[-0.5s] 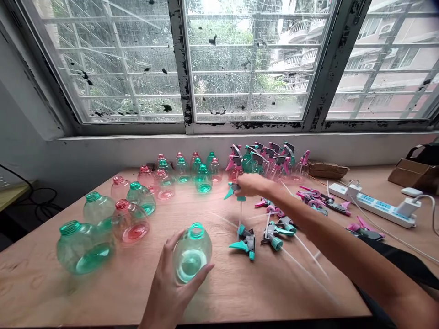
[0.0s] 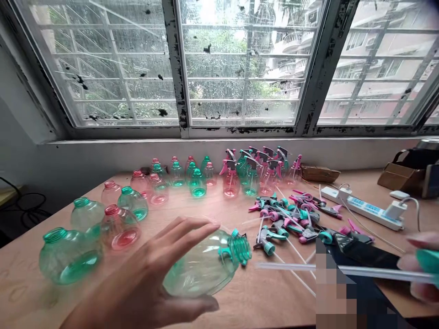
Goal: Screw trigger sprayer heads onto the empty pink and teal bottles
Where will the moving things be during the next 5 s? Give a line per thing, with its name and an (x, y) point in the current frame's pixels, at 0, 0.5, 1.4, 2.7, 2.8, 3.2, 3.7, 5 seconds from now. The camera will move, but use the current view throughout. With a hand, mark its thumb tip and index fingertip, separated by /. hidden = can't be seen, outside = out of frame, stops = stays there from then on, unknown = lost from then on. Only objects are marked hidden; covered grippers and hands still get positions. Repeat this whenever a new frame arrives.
teal translucent bottle: (202, 265) (198, 249) (204, 219) (202, 219) (203, 220) (201, 219) (194, 228) (209, 215)
teal and gray trigger sprayer: (258, 199) (343, 214) (309, 292) (309, 258) (307, 255) (300, 237) (303, 250) (308, 254)
left hand: (206, 290)/(221, 226) (202, 276)/(205, 218) (164, 247)/(166, 171) (202, 253)/(177, 177) (203, 253)/(179, 178) (203, 257)/(174, 177) (203, 278)/(160, 177) (200, 242)/(180, 181)

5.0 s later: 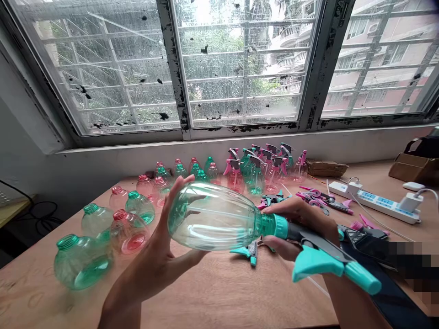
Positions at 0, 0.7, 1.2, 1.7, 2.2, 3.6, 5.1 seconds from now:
teal translucent bottle: (215, 218) (213, 221) (213, 221) (213, 227) (210, 222) (211, 226) (215, 224)
teal and gray trigger sprayer: (321, 254) (327, 254) (324, 253) (331, 252) (321, 246) (326, 257) (328, 247)
left hand: (208, 245)/(185, 185) (215, 253)/(186, 185) (214, 259)/(197, 190) (220, 274)/(186, 183) (215, 259)/(184, 181) (218, 262)/(175, 181) (219, 258)/(176, 182)

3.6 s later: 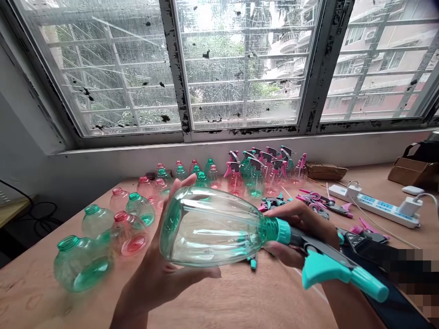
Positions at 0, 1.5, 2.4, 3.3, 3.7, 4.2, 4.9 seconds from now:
teal and gray trigger sprayer: (326, 260) (328, 249) (325, 246) (324, 243) (328, 239) (331, 238) (324, 236)
left hand: (219, 264)/(178, 184) (220, 260)/(179, 184) (217, 259)/(178, 185) (217, 268)/(175, 186) (208, 249)/(174, 189) (207, 249)/(173, 189) (215, 260)/(179, 186)
right hand: (260, 246)/(266, 223) (267, 242)/(268, 222) (266, 239)/(266, 223) (268, 237)/(265, 221) (266, 240)/(271, 221) (270, 242)/(271, 221) (265, 238)/(268, 213)

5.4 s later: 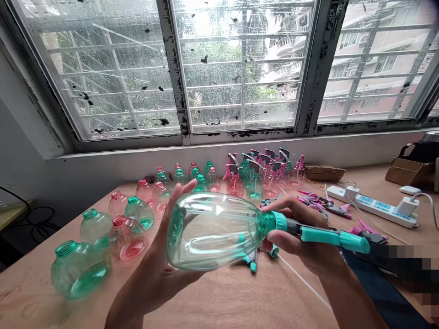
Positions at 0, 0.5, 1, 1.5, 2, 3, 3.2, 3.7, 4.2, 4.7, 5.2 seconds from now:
teal and gray trigger sprayer: (320, 233) (318, 235) (318, 231) (317, 234) (320, 228) (324, 231) (325, 232) (326, 229) (326, 225) (325, 231) (327, 235)
left hand: (211, 259)/(179, 189) (213, 263)/(178, 189) (211, 253)/(180, 188) (212, 256)/(181, 189) (209, 258)/(176, 193) (205, 256)/(174, 198) (211, 264)/(176, 195) (206, 254)/(178, 197) (208, 254)/(178, 196) (205, 255)/(174, 198) (204, 255)/(181, 197)
right hand: (266, 241)/(266, 215) (264, 242)/(266, 215) (263, 238)/(266, 215) (262, 241)/(266, 220) (266, 234)/(267, 218) (271, 235)/(267, 216) (272, 236)/(270, 216) (273, 232)/(271, 214) (275, 228)/(271, 215) (269, 234)/(268, 215) (270, 238)/(269, 216)

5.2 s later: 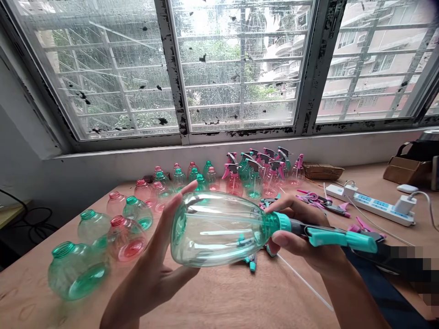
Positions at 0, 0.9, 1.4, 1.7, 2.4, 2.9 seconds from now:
teal translucent bottle: (220, 228) (219, 226) (220, 212) (226, 202) (224, 204) (220, 206)
teal and gray trigger sprayer: (326, 235) (317, 227) (310, 215) (310, 206) (316, 226) (312, 230)
left hand: (203, 255)/(179, 197) (212, 267)/(181, 188) (208, 239)/(190, 189) (205, 237)/(197, 198) (199, 228)/(201, 204) (193, 224)/(196, 206)
right hand: (269, 238)/(268, 216) (265, 231)/(267, 224) (268, 217)/(267, 222) (273, 207)/(272, 222) (265, 222)/(268, 217) (263, 224)/(268, 224)

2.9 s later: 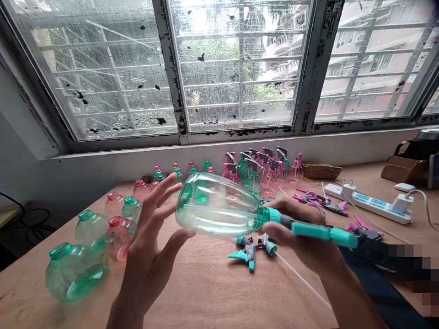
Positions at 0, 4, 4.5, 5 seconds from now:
teal translucent bottle: (218, 206) (288, 182) stops
teal and gray trigger sprayer: (310, 229) (289, 164) stops

